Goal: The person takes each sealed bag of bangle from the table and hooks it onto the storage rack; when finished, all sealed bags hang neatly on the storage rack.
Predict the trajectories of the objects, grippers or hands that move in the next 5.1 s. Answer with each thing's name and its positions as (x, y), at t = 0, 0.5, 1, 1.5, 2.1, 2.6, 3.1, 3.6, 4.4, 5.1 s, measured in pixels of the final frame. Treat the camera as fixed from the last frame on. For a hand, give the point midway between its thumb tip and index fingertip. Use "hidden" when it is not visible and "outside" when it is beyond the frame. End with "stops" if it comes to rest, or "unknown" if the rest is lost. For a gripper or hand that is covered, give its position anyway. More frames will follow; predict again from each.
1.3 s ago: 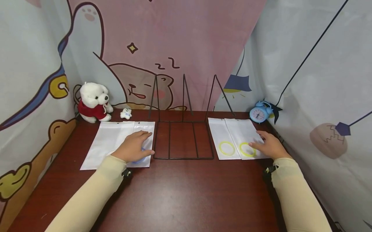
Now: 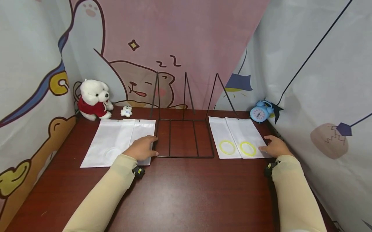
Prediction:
white sealed bag with yellow bangle: (248, 138) (247, 137) (248, 138) (248, 136) (244, 132) (241, 128) (239, 125) (241, 123) (243, 126) (246, 133)
right hand: (268, 143) (268, 144) (269, 143) (267, 140) (265, 135) (262, 131) (261, 129) (259, 127) (260, 129) (260, 133)

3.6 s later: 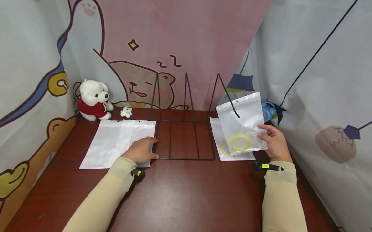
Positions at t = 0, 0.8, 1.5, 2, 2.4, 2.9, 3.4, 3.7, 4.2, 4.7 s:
white sealed bag with yellow bangle: (242, 124) (245, 128) (247, 135) (242, 134) (238, 132) (234, 134) (232, 135) (231, 132) (228, 131) (228, 123)
right hand: (261, 129) (262, 131) (262, 136) (259, 134) (254, 132) (249, 135) (246, 142) (245, 139) (243, 137) (246, 132)

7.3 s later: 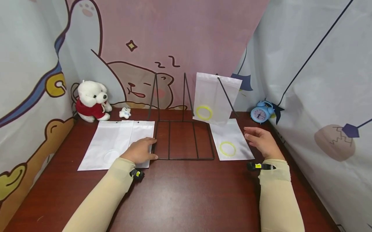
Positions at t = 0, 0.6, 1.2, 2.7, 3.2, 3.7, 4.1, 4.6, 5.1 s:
white sealed bag with yellow bangle: (230, 139) (230, 139) (230, 140) (231, 139) (233, 135) (242, 124) (251, 116) (266, 110) (261, 111)
right hand: (249, 131) (249, 143) (246, 146) (247, 144) (251, 139) (260, 131) (268, 127) (278, 125) (273, 123)

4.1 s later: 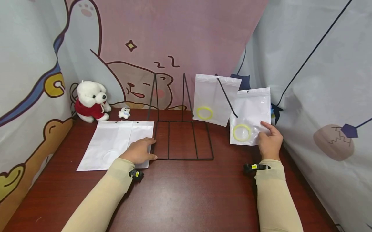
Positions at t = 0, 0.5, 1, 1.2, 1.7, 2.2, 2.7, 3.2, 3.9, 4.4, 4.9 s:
white sealed bag with yellow bangle: (251, 117) (265, 110) (260, 111) (255, 113) (247, 115) (247, 116) (243, 117) (229, 122) (212, 130) (208, 132) (209, 134)
right hand: (267, 127) (278, 125) (273, 123) (269, 124) (263, 124) (262, 124) (260, 125) (251, 128) (236, 132) (234, 134) (235, 136)

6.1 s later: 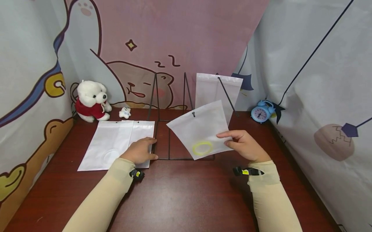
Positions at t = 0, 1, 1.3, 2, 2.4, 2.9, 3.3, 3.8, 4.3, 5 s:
white sealed bag with yellow bangle: (201, 130) (200, 122) (198, 118) (196, 114) (196, 114) (196, 108) (195, 103) (185, 100) stops
right hand: (226, 140) (223, 136) (223, 133) (219, 132) (219, 130) (219, 128) (217, 128) (215, 129) (215, 131) (219, 149)

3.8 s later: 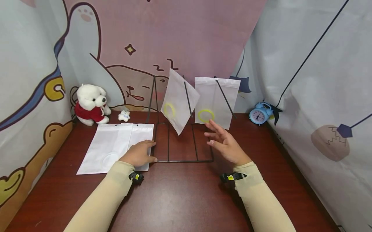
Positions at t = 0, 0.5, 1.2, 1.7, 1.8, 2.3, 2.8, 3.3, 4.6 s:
white sealed bag with white bangle: (106, 148) (106, 148) (106, 148) (106, 148) (106, 148) (106, 148) (106, 148) (106, 148) (116, 140)
right hand: (213, 131) (214, 133) (218, 151) stops

